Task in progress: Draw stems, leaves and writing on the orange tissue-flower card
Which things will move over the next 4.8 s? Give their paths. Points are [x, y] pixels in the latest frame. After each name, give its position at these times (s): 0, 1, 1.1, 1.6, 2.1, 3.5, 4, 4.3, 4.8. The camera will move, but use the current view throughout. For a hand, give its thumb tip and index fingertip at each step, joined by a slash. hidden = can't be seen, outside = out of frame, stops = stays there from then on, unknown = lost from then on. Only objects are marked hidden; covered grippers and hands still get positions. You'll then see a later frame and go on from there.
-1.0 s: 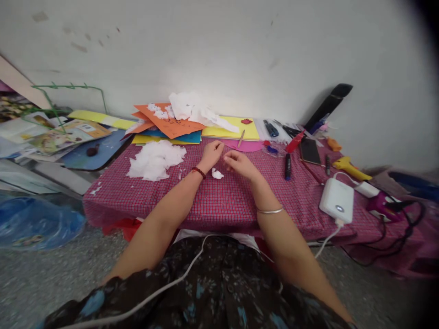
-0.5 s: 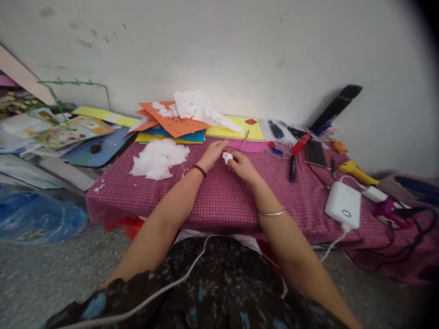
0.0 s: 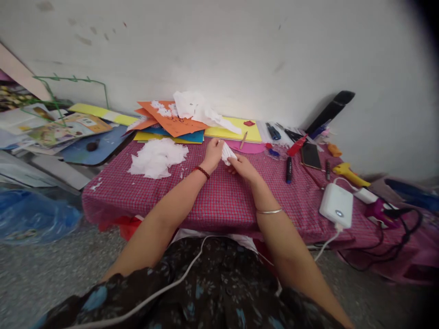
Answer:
crumpled white tissue sheet: [228, 154] [228, 150] [227, 150] [238, 161] [232, 155] [237, 161] [236, 169] [235, 163] [229, 157]
left hand: [223, 142]/[223, 145] [223, 135]/[221, 136] [224, 137]/[221, 137] [230, 159]/[228, 157] [222, 133]/[223, 141] [233, 153]/[232, 150] [233, 160]/[229, 160] [230, 150]/[226, 148] [221, 135]/[221, 139]
right hand: [226, 159]/[226, 163] [244, 145]/[245, 152] [245, 144]/[242, 151] [248, 145]/[251, 149] [248, 145]/[251, 150] [246, 146]/[248, 150] [243, 149]/[245, 152] [248, 147]/[248, 150] [249, 145]/[250, 149]

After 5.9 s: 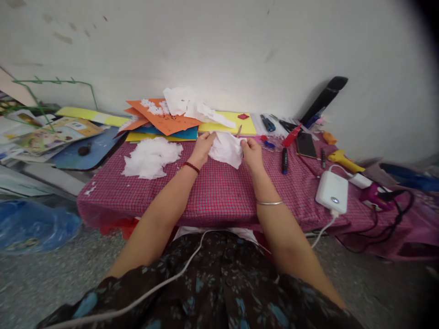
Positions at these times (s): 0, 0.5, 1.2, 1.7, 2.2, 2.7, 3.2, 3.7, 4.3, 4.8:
crumpled white tissue sheet: [226, 149] [222, 152] [232, 151] [214, 148] [228, 163] [233, 152] [230, 155] [232, 151] [236, 149] [232, 147]
left hand: [218, 132]/[215, 139] [216, 136]/[215, 141] [225, 136]/[225, 137] [207, 132]/[204, 139] [222, 158]/[219, 159] [222, 139]/[223, 139] [223, 140]/[222, 144] [222, 135]/[218, 147] [219, 131]/[219, 139] [219, 134]/[215, 142]
right hand: [241, 140]/[242, 146] [244, 137]/[244, 142] [243, 138]/[240, 142] [253, 133]/[248, 140] [237, 140]/[236, 147] [248, 136]/[245, 142] unknown

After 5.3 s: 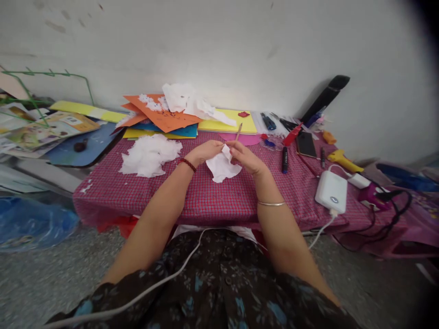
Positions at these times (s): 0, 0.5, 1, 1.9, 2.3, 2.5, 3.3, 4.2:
crumpled white tissue sheet: [223, 164] [227, 157] [232, 153] [232, 149] [231, 147] [232, 145] [230, 141] [232, 147]
left hand: [228, 149]/[226, 155] [223, 143]/[217, 143] [221, 132]/[218, 139] [232, 152]/[233, 145] [228, 146]/[229, 144] [225, 141]/[227, 142] [221, 134]/[225, 136] unknown

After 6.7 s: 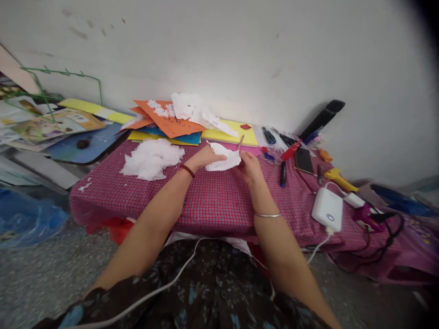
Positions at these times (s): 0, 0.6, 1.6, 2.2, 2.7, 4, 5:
crumpled white tissue sheet: [224, 157] [223, 153] [228, 160] [242, 156] [235, 148] [236, 148] [240, 147]
left hand: [226, 159]/[227, 154] [215, 140]/[219, 139] [224, 153]/[227, 147] [227, 161]/[231, 157] [232, 150]/[231, 145] unknown

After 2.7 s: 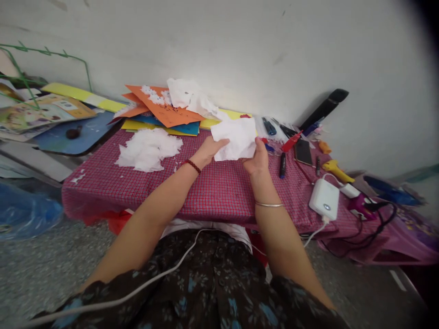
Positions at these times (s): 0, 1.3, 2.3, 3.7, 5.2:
crumpled white tissue sheet: [235, 139] [236, 138] [240, 137] [240, 139] [227, 143]
right hand: [251, 138]/[246, 134] [242, 141]/[242, 140] [234, 144]/[237, 144] [238, 138]/[235, 151] [235, 139]/[235, 145]

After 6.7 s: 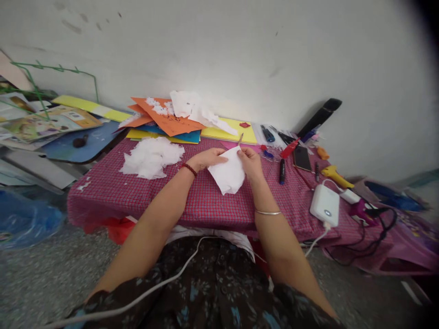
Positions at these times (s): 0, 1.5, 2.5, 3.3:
crumpled white tissue sheet: [228, 171] [226, 173] [233, 166] [228, 160]
left hand: [230, 163]/[230, 160] [229, 148]/[230, 156] [225, 152]/[223, 154] [217, 140]/[216, 147]
right hand: [236, 152]/[237, 152] [231, 154]/[234, 157] [245, 147]/[246, 149] [245, 146]/[245, 151]

